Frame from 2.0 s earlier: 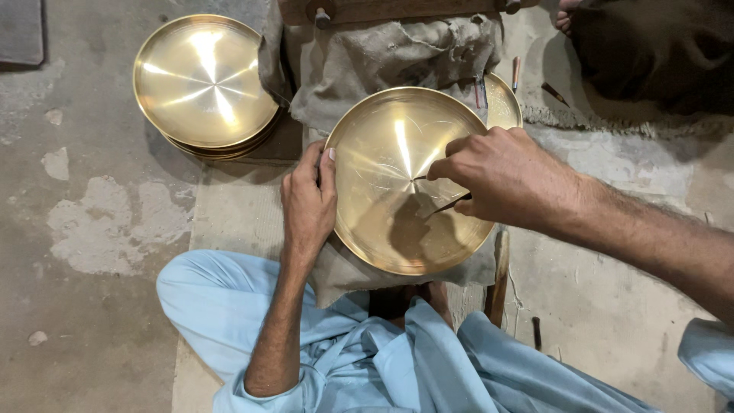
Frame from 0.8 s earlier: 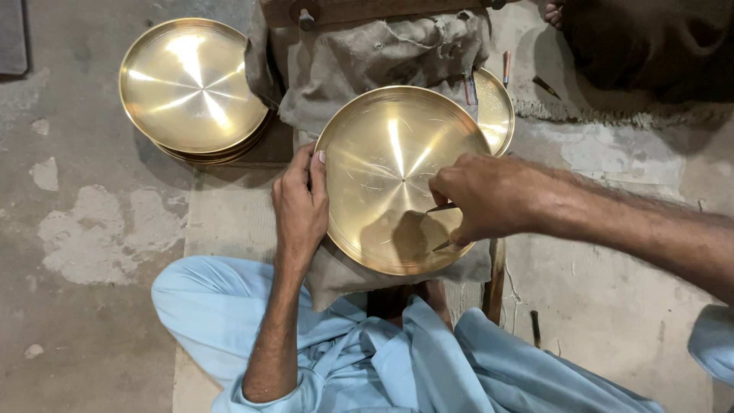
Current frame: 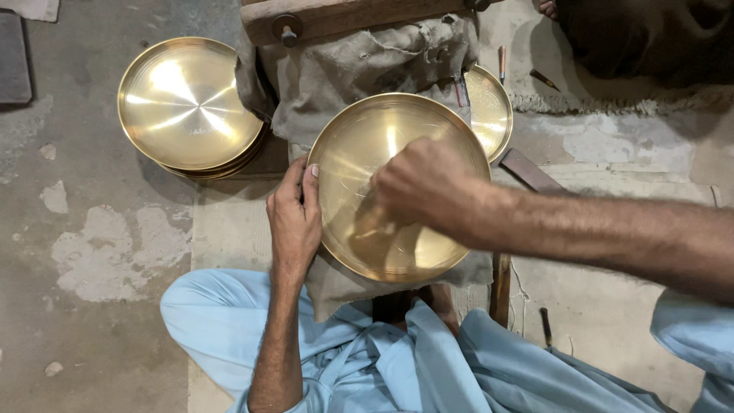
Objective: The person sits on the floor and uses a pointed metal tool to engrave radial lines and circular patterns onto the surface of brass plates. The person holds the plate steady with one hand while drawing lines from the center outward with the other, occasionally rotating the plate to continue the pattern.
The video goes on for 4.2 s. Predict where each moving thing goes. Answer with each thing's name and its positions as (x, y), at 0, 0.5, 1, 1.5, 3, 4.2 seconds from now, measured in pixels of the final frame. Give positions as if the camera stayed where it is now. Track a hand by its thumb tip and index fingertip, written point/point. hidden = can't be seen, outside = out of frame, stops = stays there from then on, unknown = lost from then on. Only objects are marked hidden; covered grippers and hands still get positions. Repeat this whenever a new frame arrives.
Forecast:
round brass plate: (399, 187) (397, 187) (397, 188) (397, 189) (625, 218) (498, 113)
dark metal divider compass: (384, 210) (409, 197) (437, 183) (583, 152) (717, 261) (545, 150)
left hand: (312, 167)/(315, 160) (309, 164)/(311, 155) (311, 163)/(313, 154) (307, 168)/(305, 154) (163, 165)/(133, 167) (171, 125)/(163, 125)
right hand: (410, 192)/(430, 182) (424, 188)/(438, 192) (456, 173)/(449, 160) (544, 183)/(558, 175) (664, 238)/(697, 256) (511, 122)/(539, 126)

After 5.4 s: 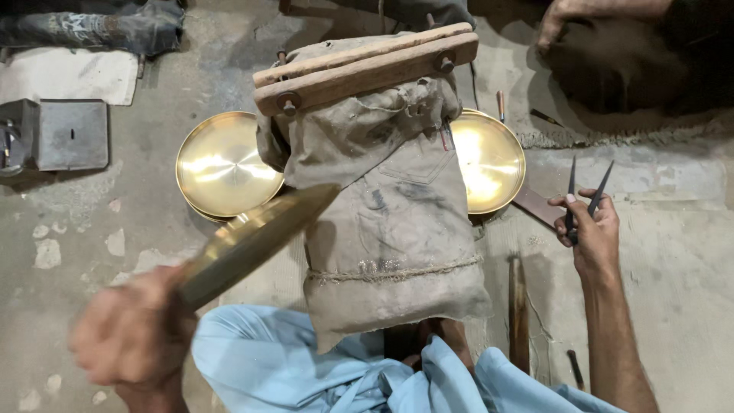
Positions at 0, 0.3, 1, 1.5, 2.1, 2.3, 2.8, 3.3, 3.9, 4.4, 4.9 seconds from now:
round brass plate: (255, 245) (273, 208) (400, 217) (411, 235) (412, 317) (422, 315) (421, 224) (402, 225) stops
dark metal divider compass: (583, 206) (575, 203) (496, 191) (697, 170) (674, 203) (671, 202) (681, 207) (566, 217) (475, 208) (470, 208) (460, 204)
left hand: (167, 271)/(163, 271) (153, 231)/(170, 240) (332, 206)/(325, 195) (345, 245)/(354, 228) (391, 377)/(423, 381) (396, 371)/(437, 376) (337, 227)/(343, 210) (348, 162)/(346, 158) (390, 220)/(397, 211) (393, 230)/(399, 222) (393, 222)/(397, 202)
right hand: (566, 182)/(578, 176) (565, 193)/(560, 193) (509, 198)/(493, 192) (710, 174)/(696, 154) (688, 191)/(664, 188) (687, 195)/(666, 191) (697, 206)/(676, 194) (583, 219)/(570, 208) (478, 209)/(463, 190) (472, 208)/(458, 189) (454, 214)/(445, 198)

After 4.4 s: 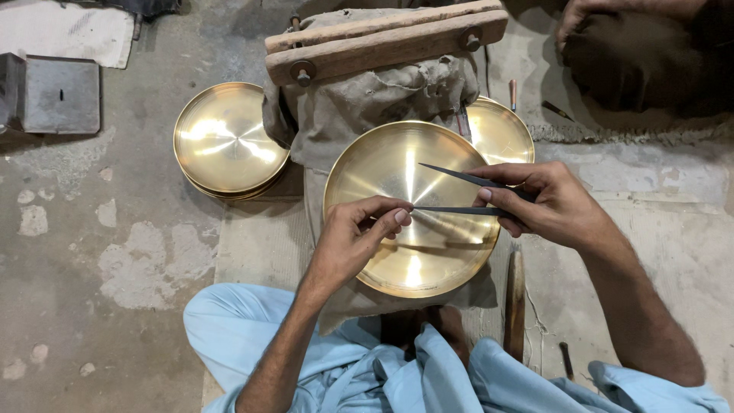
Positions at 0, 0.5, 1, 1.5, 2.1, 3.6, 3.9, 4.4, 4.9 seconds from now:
dark metal divider compass: (482, 196) (476, 191) (436, 181) (435, 179) (436, 181) hidden (412, 214) hidden hidden
left hand: (402, 215)/(407, 206) (403, 206)/(408, 186) (410, 206)/(417, 183) (412, 206)/(416, 184) (414, 204)/(417, 186) (401, 211)/(399, 206) (408, 213)/(409, 205) (398, 220)/(412, 203) (345, 222)/(359, 189)
right hand: (485, 196)/(471, 176) (469, 201)/(460, 184) (421, 185)/(421, 174) (420, 182)/(420, 171) (422, 183)/(424, 174) (382, 175)/(392, 171) (430, 193)/(415, 182) (429, 233)/(414, 225) (387, 235)/(379, 217)

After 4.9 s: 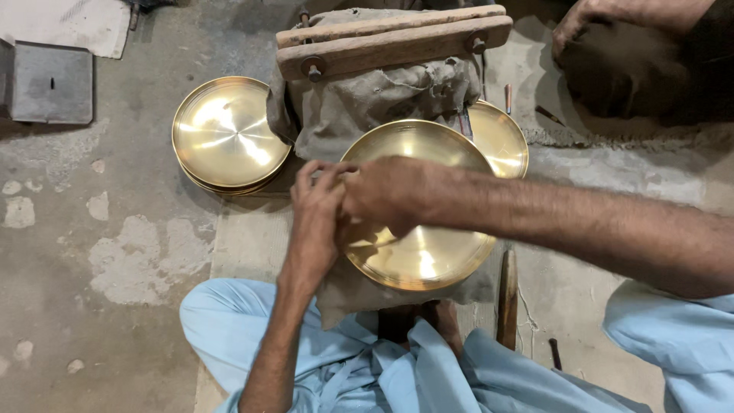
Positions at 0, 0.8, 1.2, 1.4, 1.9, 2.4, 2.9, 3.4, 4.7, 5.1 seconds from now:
dark metal divider compass: hidden (414, 185) (413, 185) (418, 190) (429, 211) (438, 202) (435, 173) (429, 130) stops
left hand: (347, 218)/(362, 186) (373, 194)/(385, 172) (364, 199)/(375, 178) (391, 207)/(393, 188) (407, 210)/(414, 198) (413, 208)/(417, 193) (400, 213)/(398, 208) (399, 169)/(407, 145) (403, 162)/(407, 145) (403, 160)/(409, 142)
right hand: (389, 231)/(381, 213) (423, 160)/(434, 163) (420, 160)/(405, 166) (439, 178)/(438, 171) (421, 199)/(430, 187) (455, 191)/(448, 183) (405, 184)/(426, 180) (420, 133)/(422, 124) (419, 124)/(418, 119) (421, 127)/(419, 118)

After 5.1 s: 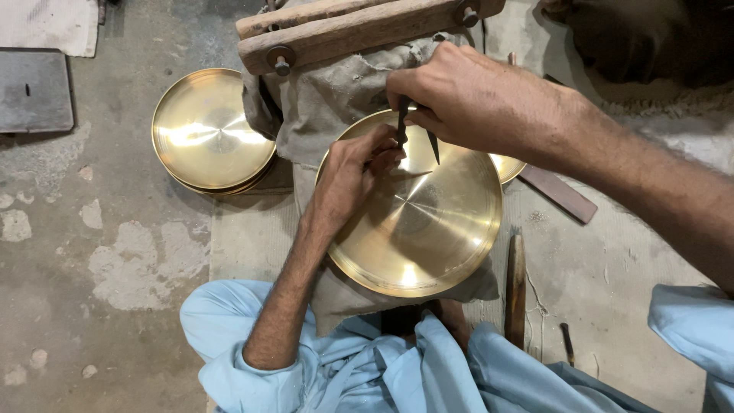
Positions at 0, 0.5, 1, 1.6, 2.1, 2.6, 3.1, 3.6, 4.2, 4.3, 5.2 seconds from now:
dark metal divider compass: (417, 123) (390, 148) (424, 163) (426, 165) (409, 145) (405, 162) (401, 181) (394, 185) (402, 136) (407, 138) (420, 156)
left hand: (394, 152)/(399, 131) (378, 152)/(384, 157) (396, 166)/(408, 152) (404, 169)/(409, 152) (398, 162)/(405, 145) (386, 160)/(385, 154) (330, 190)/(321, 175) (329, 196)/(323, 178) stops
right hand: (409, 116)/(407, 106) (338, 139)/(359, 117) (437, 185)/(419, 145) (437, 188)/(419, 146) (413, 110)/(402, 107) (403, 145)/(408, 143) (400, 167)/(400, 166) (389, 174)/(385, 170) (414, 102)/(427, 117) (421, 101)/(439, 121) (433, 139)/(458, 143)

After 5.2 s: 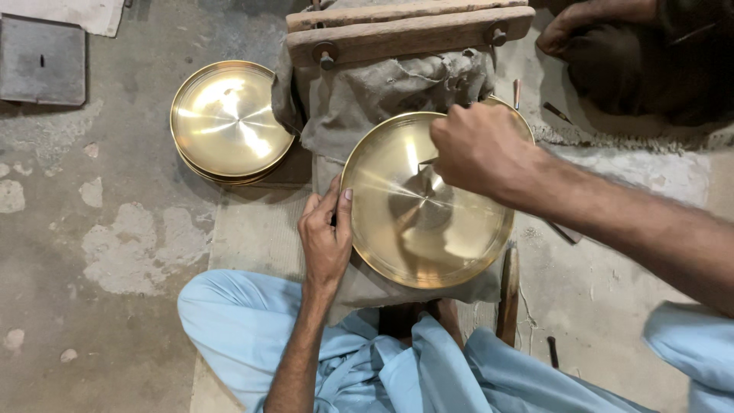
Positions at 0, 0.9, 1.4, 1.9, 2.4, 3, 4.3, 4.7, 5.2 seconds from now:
dark metal divider compass: (434, 162) (465, 155) (462, 218) (457, 221) (456, 222) (454, 219) (422, 225) stops
left hand: (348, 193)/(341, 174) (343, 192)/(332, 171) (426, 208)/(439, 190) (424, 210)/(434, 193) (423, 210)/(435, 193) (407, 196)/(418, 173) (370, 186)/(377, 167) (368, 188)/(372, 169) (358, 185)/(361, 167)
right hand: (448, 147)/(471, 153) (473, 170)/(441, 133) (474, 233)/(452, 197) (457, 240)/(445, 204) (461, 240)/(446, 204) (460, 242)/(445, 198) (448, 220)/(412, 212) stops

